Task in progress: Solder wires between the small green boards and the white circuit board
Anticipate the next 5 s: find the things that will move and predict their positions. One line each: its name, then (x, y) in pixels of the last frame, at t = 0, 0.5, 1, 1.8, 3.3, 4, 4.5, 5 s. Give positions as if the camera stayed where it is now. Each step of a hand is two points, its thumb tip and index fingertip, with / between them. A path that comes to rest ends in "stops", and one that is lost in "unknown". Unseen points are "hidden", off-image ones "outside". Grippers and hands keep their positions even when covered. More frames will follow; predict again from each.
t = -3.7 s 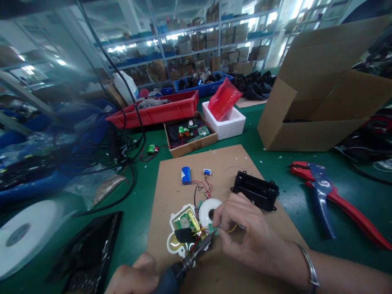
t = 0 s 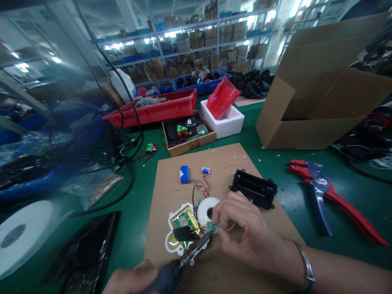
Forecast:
blue-handled soldering iron: hidden hidden hidden (225, 224) (191, 234) (201, 223) (210, 222) (184, 229)
small green board with yellow wire: (211, 228) (211, 227) (212, 229) hidden (215, 235) hidden hidden (209, 228)
right hand: (224, 228)/(228, 233) (223, 229)/(228, 233) (224, 229)/(228, 234) (223, 229)/(224, 234) (232, 217)/(230, 230) (224, 224)/(223, 230) (223, 216)/(220, 225) (221, 215)/(220, 223)

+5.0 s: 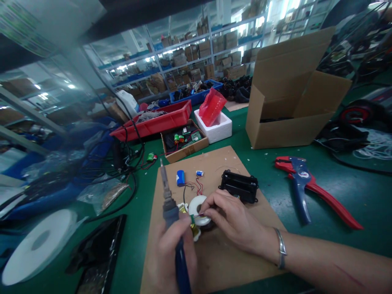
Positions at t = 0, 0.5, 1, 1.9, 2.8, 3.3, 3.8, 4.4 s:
blue-handled soldering iron: (172, 220) (183, 221) (182, 219) (177, 222) (180, 221) (180, 222) (187, 221) (172, 226)
small green board with yellow wire: (194, 220) (202, 220) (200, 219) (198, 222) (199, 221) (199, 222) (197, 222) (195, 223)
left hand: (191, 223)/(190, 220) (193, 229)/(196, 221) (193, 227)/(195, 219) (191, 229)/(191, 221) (194, 230)/(191, 220) (194, 229)/(192, 222) (198, 230)/(201, 224) (190, 231)/(185, 224)
right hand: (206, 210)/(205, 216) (208, 215)/(207, 219) (207, 221)/(205, 227) (207, 218)/(205, 224) (208, 218)/(205, 227) (207, 218)/(203, 227) (205, 219)/(204, 223) (208, 218)/(206, 224)

